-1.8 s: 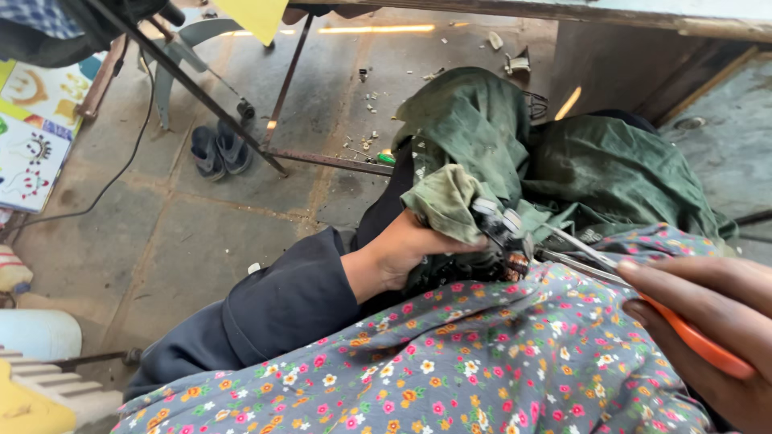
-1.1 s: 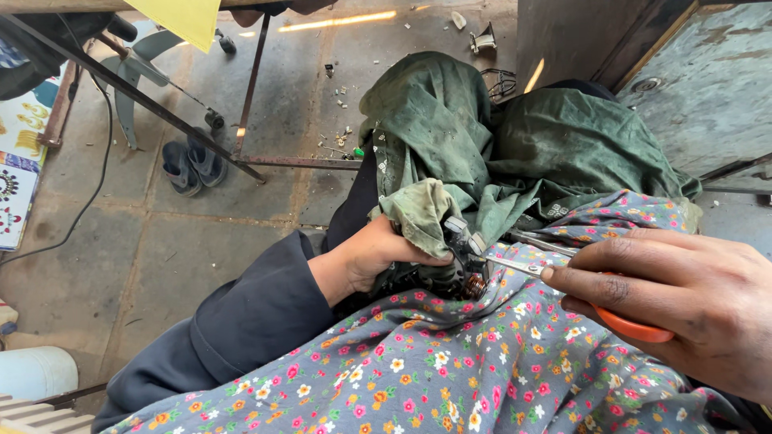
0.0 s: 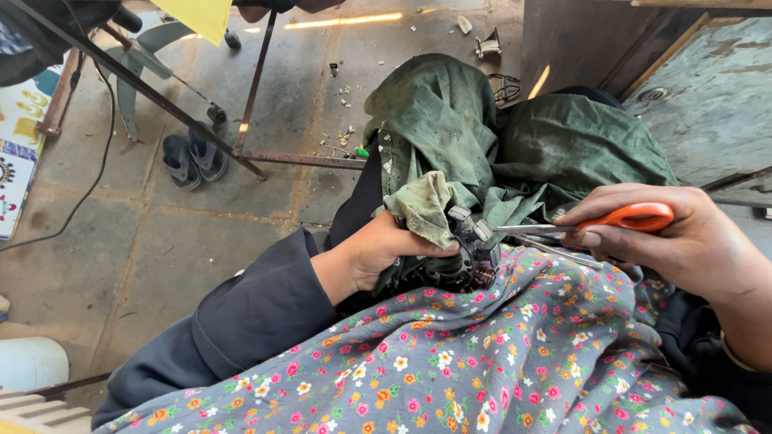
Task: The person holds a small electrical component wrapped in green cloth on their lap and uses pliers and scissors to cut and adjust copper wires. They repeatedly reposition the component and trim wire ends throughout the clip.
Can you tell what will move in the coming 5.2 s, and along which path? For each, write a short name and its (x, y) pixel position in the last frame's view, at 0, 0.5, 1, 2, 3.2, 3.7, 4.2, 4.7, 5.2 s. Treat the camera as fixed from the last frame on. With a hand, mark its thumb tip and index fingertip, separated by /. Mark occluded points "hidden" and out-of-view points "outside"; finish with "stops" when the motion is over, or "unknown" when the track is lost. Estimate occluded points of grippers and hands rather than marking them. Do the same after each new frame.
black stator with copper coils: (470, 251) (471, 249) (476, 256) (488, 259) (500, 270) (498, 271) (465, 197) (464, 214) (425, 174)
green cloth: (456, 169) (457, 167) (451, 168) (453, 176) (451, 192) (454, 191) (439, 139) (443, 147) (453, 129)
orange-handled scissors: (585, 224) (588, 227) (608, 269) (610, 253) (643, 312) (615, 316) (573, 240) (489, 271) (563, 225)
left hand: (448, 252)/(455, 211) (447, 251)/(454, 213) (455, 256)/(463, 213) (466, 266)/(468, 212) (457, 306)/(481, 262) (458, 295)/(477, 257) (450, 211)/(443, 203) (452, 214)/(457, 197) (407, 171)/(409, 161)
right hand: (590, 237)/(569, 223) (588, 238)/(566, 226) (597, 292)/(569, 258) (611, 262)/(595, 249) (643, 333)/(608, 301) (605, 337)/(580, 298) (580, 256)/(570, 225) (508, 296)/(467, 254) (568, 246)/(547, 203)

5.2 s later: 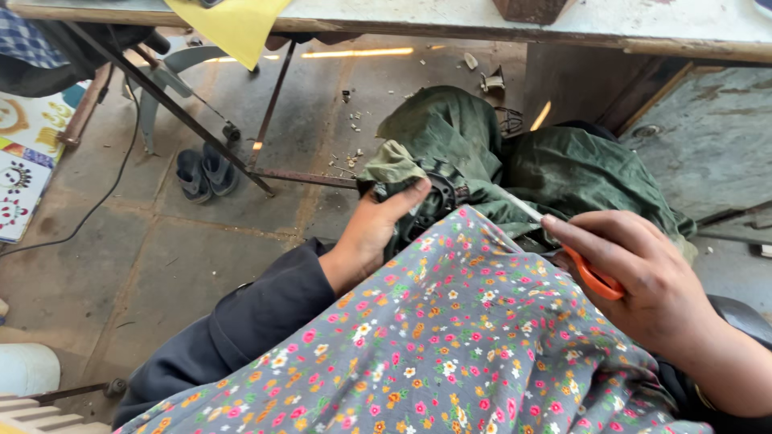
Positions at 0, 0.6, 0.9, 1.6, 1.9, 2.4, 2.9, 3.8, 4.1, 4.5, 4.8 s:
black stator with copper coils: (437, 190) (418, 171) (437, 179) (416, 173) (444, 200) (456, 220) (477, 250) (453, 246) (462, 284) (509, 310) (517, 321)
green cloth: (464, 151) (463, 154) (468, 151) (468, 163) (466, 142) (448, 153) (457, 170) (485, 172) (482, 185) (467, 204) (468, 210)
orange-handled scissors: (564, 244) (550, 306) (519, 264) (589, 241) (604, 260) (600, 274) (637, 309) (609, 308) (633, 343) (639, 354) (671, 390)
left hand: (420, 187)/(422, 178) (410, 175)/(405, 167) (425, 190)/(422, 175) (400, 162)/(401, 159) (427, 185)/(430, 176) (441, 201)/(439, 189) (454, 265)/(450, 200) (414, 182)/(459, 216) (416, 246)/(457, 214) (460, 357)/(476, 281) (467, 364)/(487, 293)
right hand: (569, 264)/(551, 222) (546, 328)/(514, 300) (517, 280)/(492, 260) (579, 257)/(550, 242) (596, 281)/(571, 239) (591, 290)/(566, 254) (633, 327)/(601, 288) (593, 322)/(570, 283) (614, 361)/(581, 317) (647, 382)/(630, 351) (675, 392)/(679, 385)

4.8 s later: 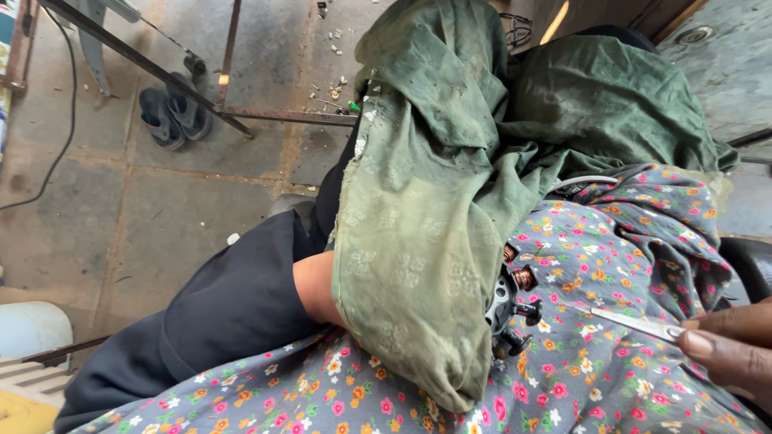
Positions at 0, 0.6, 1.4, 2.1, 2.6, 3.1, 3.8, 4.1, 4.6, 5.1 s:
black stator with copper coils: (509, 301) (507, 298) (490, 263) (492, 265) (481, 255) (483, 265) (480, 255) (467, 233) (403, 159) (425, 210)
green cloth: (446, 169) (442, 165) (444, 152) (422, 162) (425, 157) (429, 158) (428, 149) (429, 133) (470, 121) (478, 125)
orange-handled scissors: (682, 338) (661, 327) (663, 313) (625, 328) (644, 308) (614, 322) (618, 315) (589, 300) (706, 258) (617, 271)
left hand: (452, 353)/(472, 271) (453, 340)/(478, 276) (439, 273)/(458, 221) (447, 281)/(456, 206) (442, 262)/(449, 202) (444, 273)/(458, 207) (438, 264)/(444, 192) (430, 246)/(432, 173) (374, 118)/(415, 133) (408, 158)/(453, 183)
right hand: (687, 342)/(690, 331) (651, 357)/(623, 322) (675, 346)/(650, 308) (651, 349)/(611, 314) (656, 328)/(622, 291) (609, 329)/(578, 295) (611, 321)/(582, 284) (586, 305)/(564, 266) (649, 255)/(643, 204) (577, 281)/(562, 229)

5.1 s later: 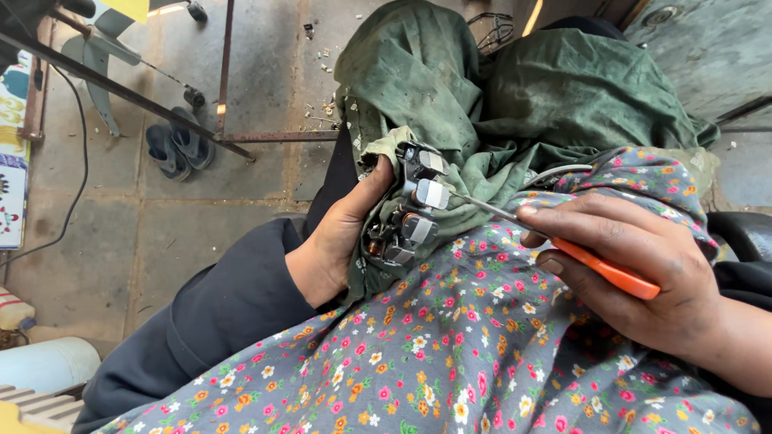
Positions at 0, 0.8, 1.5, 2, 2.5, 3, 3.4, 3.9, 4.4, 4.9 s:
black stator with copper coils: (405, 207) (381, 172) (402, 188) (389, 183) (388, 185) (390, 185) (389, 167) (385, 173) (384, 173) (362, 166)
green cloth: (446, 121) (398, 98) (375, 105) (354, 114) (355, 109) (354, 109) (353, 110) (386, 104) (388, 100) (378, 97)
orange-handled scissors: (561, 244) outside outside stops
metal long-nose pliers: (560, 171) (560, 171) (560, 171) (560, 171) (560, 171) (560, 171) (560, 171) (560, 171) (524, 162) (596, 140)
left hand: (383, 160)/(430, 178) (343, 152)/(360, 139) (365, 168)/(383, 158) (353, 165)/(386, 153) (351, 162)/(386, 154) (364, 175)/(371, 153) (370, 186)/(361, 172) (364, 184)/(351, 158) (365, 179)/(357, 153) (332, 162)/(331, 138)
right hand: (552, 261)/(528, 211) (704, 11)/outside (463, 174)/(440, 150) (459, 187)/(440, 153) (451, 190)/(434, 169) (458, 186)/(451, 176) (452, 205)/(449, 198) (550, 178)/(537, 160) (550, 187)/(517, 153) (598, 154)/(577, 136)

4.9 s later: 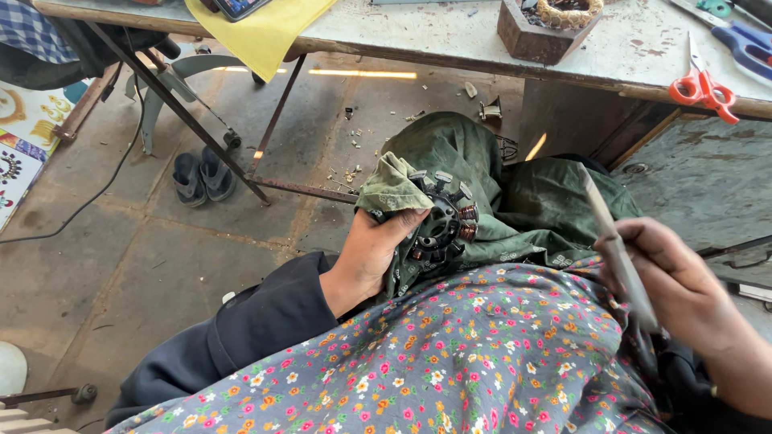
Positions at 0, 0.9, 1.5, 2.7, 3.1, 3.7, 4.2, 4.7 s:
black stator with copper coils: (439, 218) (443, 226) (445, 228) (433, 206) (469, 236) (481, 246) (396, 192) (462, 234)
green cloth: (468, 171) (471, 175) (473, 175) (469, 187) (469, 185) (464, 185) (462, 198) (473, 189)
metal long-nose pliers: (615, 247) (516, 286) (512, 284) (536, 283) (558, 234) (618, 212) (550, 267) (654, 236)
copper wire strand: hidden hidden hidden (474, 241) (511, 217) (542, 206) (471, 225) (469, 222)
left hand: (418, 209)/(419, 191) (420, 213)/(421, 196) (422, 218)/(423, 202) (415, 209)/(414, 197) (433, 244)/(439, 203) (449, 253)/(456, 219) (377, 179)/(373, 165) (428, 239)/(435, 202)
right hand: (619, 257)/(603, 240) (523, 331)/(508, 300) (512, 339)/(506, 291) (549, 310)/(554, 282) (567, 255)/(570, 247) (609, 237)/(614, 228) (556, 291)/(574, 285) (628, 270)/(630, 266)

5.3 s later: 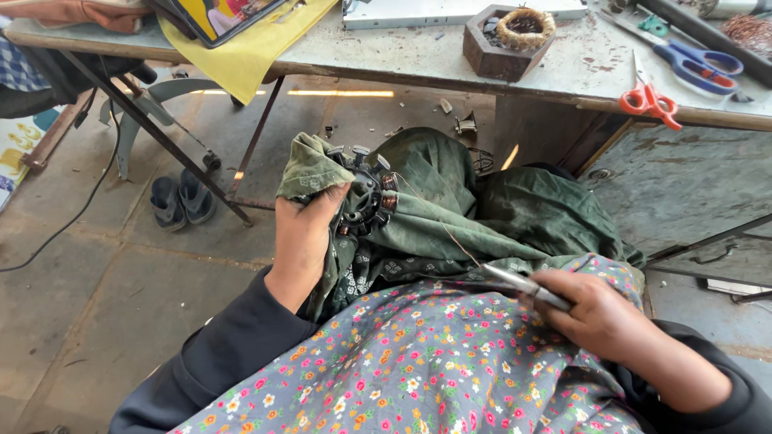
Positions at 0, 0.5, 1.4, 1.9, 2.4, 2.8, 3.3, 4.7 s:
black stator with copper coils: (364, 193) (483, 306) (503, 216) (420, 172) (469, 229) (430, 190) (425, 188) (490, 248)
green cloth: (422, 215) (445, 225) (454, 200) (453, 223) (438, 205) (446, 233) (461, 226) (446, 216)
metal long-nose pliers: (531, 287) (550, 221) (629, 214) (554, 297) (631, 294) (578, 344) (613, 228) (533, 265)
copper wire strand: (444, 229) (503, 245) (491, 235) (485, 230) (485, 245) (485, 258) (534, 182) (535, 213)
left hand: (345, 185)/(343, 180) (451, 308)/(460, 272) (461, 237)/(471, 209) (387, 166)/(391, 157) (434, 232)/(444, 203) (404, 195)/(404, 173) (401, 190)/(403, 177) (459, 259)/(458, 213)
right hand: (539, 302)/(531, 282) (559, 247)/(560, 246) (601, 257)/(586, 270) (557, 297)/(554, 281) (600, 306)/(611, 313) (572, 354)/(561, 332) (596, 260)/(569, 236) (528, 281)/(529, 271)

